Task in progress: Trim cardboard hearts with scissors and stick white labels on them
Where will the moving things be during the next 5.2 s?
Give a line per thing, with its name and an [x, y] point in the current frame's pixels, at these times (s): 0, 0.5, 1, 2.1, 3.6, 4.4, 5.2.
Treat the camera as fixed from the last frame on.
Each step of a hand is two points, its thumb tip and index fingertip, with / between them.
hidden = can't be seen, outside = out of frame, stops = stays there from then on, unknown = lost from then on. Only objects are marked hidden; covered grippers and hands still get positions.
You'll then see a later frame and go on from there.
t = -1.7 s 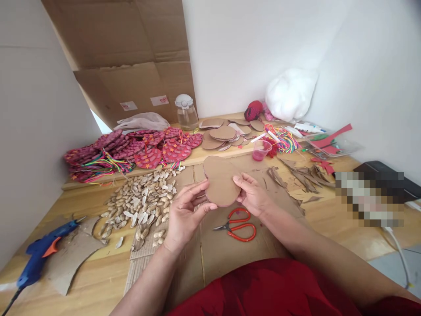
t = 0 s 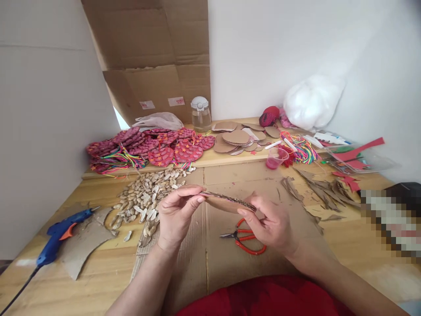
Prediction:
red-handled scissors: [245, 237] [245, 237] [245, 237] [242, 233] [250, 218] [252, 221] [251, 221]
plain cardboard heart: [227, 203] [223, 212] [216, 206] [198, 195] [205, 200] [209, 203] [210, 203]
left hand: [203, 197]/[199, 190] [219, 216]/[216, 193] [222, 211]/[214, 188] [207, 194]/[193, 177] [214, 204]/[202, 182] [217, 207]/[208, 188] [218, 206]/[208, 188]
right hand: [243, 209]/[245, 211] [243, 217]/[241, 215] [234, 209]/[243, 215] [246, 224]/[248, 225] [246, 227]/[261, 224] [247, 225]/[263, 225] [244, 224]/[258, 225]

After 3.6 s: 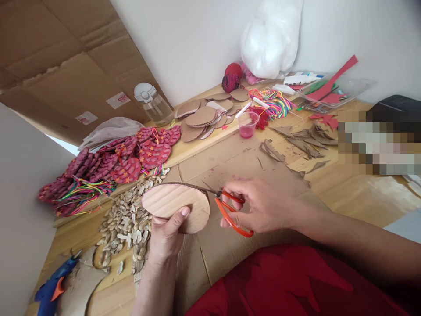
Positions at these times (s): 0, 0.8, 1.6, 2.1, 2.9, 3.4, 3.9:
red-handled scissors: [228, 206] [231, 209] [230, 209] [230, 209] [232, 210] [232, 209] [230, 197]
left hand: [187, 206]/[171, 186] [191, 209]/[179, 190] [192, 207]/[180, 189] [190, 208]/[178, 189] [194, 211]/[183, 192] [194, 211]/[184, 192] [184, 207]/[171, 187]
right hand: [223, 220]/[239, 210] [225, 218]/[242, 210] [221, 217]/[238, 210] [222, 214]/[241, 211] [224, 214]/[242, 212] [225, 214]/[246, 208] [227, 201]/[241, 202]

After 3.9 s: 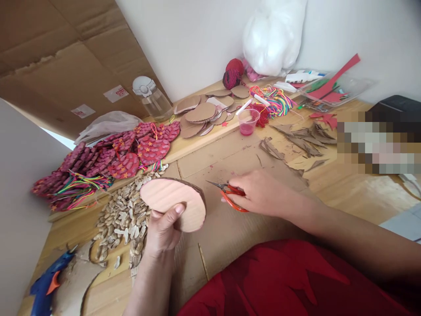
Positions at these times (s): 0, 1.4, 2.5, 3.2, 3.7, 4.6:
red-handled scissors: [230, 193] hidden [227, 213] stops
plain cardboard heart: [176, 202] [194, 202] [197, 200] [206, 184] [207, 181] [207, 185]
left hand: [183, 203]/[170, 183] [203, 207]/[193, 186] [206, 202]/[196, 182] [186, 193]/[189, 179] [206, 209]/[188, 175] [199, 210]/[186, 177]
right hand: [226, 198]/[240, 199] [213, 204]/[223, 203] [218, 191]/[209, 179] [220, 174]/[230, 180] [220, 173]/[230, 178] [223, 172]/[229, 177]

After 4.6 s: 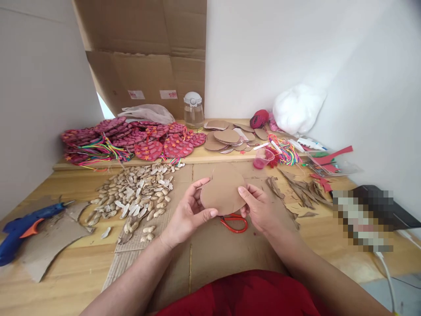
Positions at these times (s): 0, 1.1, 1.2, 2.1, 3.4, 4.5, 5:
plain cardboard heart: [223, 192] [221, 190] [228, 185] [234, 184] hidden hidden hidden
cardboard heart with white label: hidden [194, 185] [192, 180] [201, 185] [211, 199] stops
left hand: [216, 209]/[210, 179] [189, 182]/[188, 180] [182, 178]/[180, 176] [189, 181]/[188, 181] [204, 192]/[201, 180] [203, 197]/[198, 191] [205, 199]/[199, 186]
right hand: [239, 188]/[239, 195] [237, 189]/[235, 194] [243, 185]/[241, 190] [248, 183]/[244, 189] [223, 207]/[218, 207] [223, 211]/[216, 211] [225, 209]/[220, 210]

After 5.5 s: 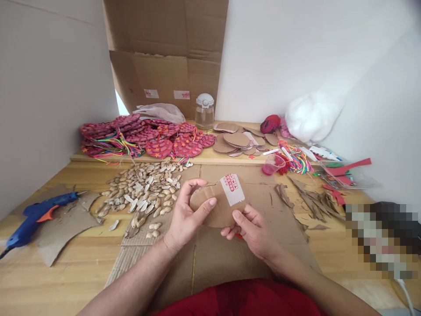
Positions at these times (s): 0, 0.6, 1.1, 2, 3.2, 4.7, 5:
cardboard heart with white label: [218, 202] [224, 203] [230, 210] [232, 214] [227, 212] [227, 222] [228, 219]
left hand: [214, 199]/[205, 184] [224, 210]/[219, 194] [235, 219]/[226, 203] [235, 221]/[230, 203] [203, 186]/[216, 182] [224, 221]/[221, 194] [225, 217]/[222, 196]
right hand: [233, 211]/[227, 211] [246, 211]/[241, 198] [255, 202]/[247, 188] [257, 199]/[250, 188] [242, 198]/[239, 194] [249, 207]/[245, 198] [253, 213]/[251, 200]

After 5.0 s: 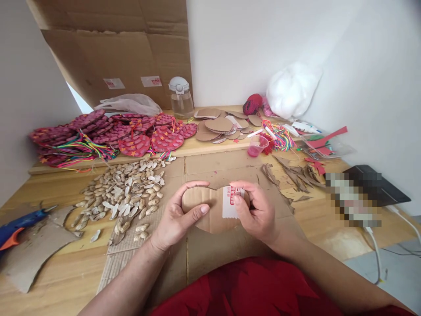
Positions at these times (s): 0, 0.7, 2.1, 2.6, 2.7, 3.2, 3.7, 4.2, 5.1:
red-handled scissors: [239, 217] [239, 217] [239, 217] [239, 217] [239, 217] [233, 214] [228, 212] [230, 204] [234, 193]
plain cardboard heart: hidden hidden [234, 212] [233, 205] [233, 203] hidden hidden hidden hidden
cardboard heart with white label: [212, 208] [211, 210] [216, 196] [213, 196] [212, 194] [221, 206] [184, 167] [181, 166] [189, 172]
left hand: [209, 208]/[205, 186] [209, 209]/[206, 194] [217, 207]/[201, 173] [202, 192]/[194, 180] [202, 191]/[194, 185] [209, 198]/[210, 192] [176, 176]/[173, 170] [179, 178]/[174, 174] [187, 183]/[183, 177]
right hand: [237, 198]/[233, 186] [234, 206]/[231, 194] [230, 186]/[226, 171] [236, 177]/[227, 173] [235, 178]/[227, 174] [234, 176]/[221, 181] [227, 205]/[228, 203] [235, 203]/[237, 204] [224, 200]/[234, 201]

